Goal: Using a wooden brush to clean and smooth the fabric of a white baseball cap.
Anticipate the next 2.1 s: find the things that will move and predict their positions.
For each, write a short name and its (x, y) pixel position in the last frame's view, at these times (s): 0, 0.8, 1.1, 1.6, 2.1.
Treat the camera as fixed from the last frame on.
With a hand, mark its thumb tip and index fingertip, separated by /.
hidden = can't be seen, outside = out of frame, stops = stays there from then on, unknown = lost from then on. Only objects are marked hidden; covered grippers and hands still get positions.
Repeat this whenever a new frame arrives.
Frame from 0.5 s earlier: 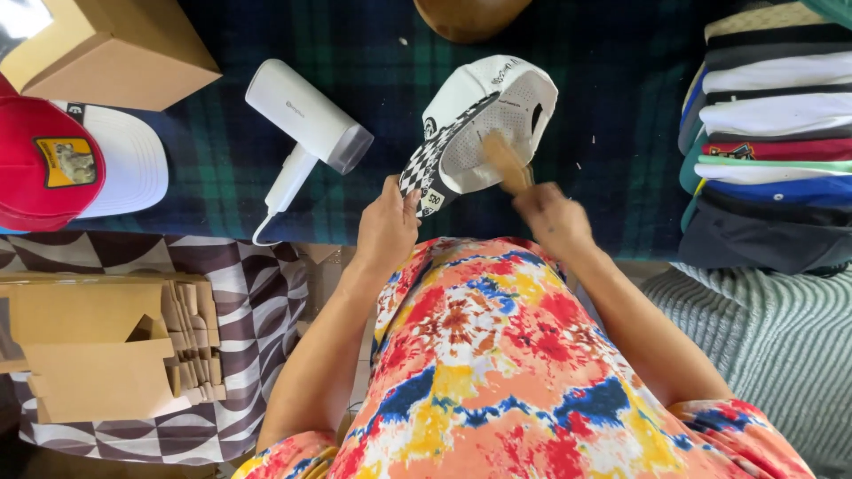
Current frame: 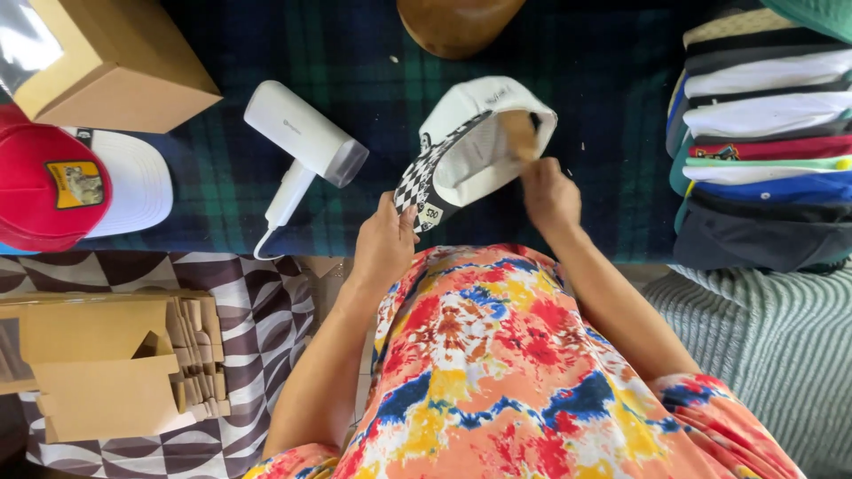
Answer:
white baseball cap with checkered brim: (477, 146) (467, 147) (467, 139) (476, 140) (469, 165)
wooden brush: (520, 137) (465, 186) (460, 181) (525, 141) (486, 171)
left hand: (412, 208)/(407, 202) (420, 222)/(411, 217) (418, 210)/(412, 206) (412, 203)/(404, 201) (399, 194)/(394, 186)
right hand: (523, 173)/(541, 175) (488, 212)/(505, 211) (483, 217)/(495, 215) (529, 180)/(548, 187) (514, 196)/(526, 201)

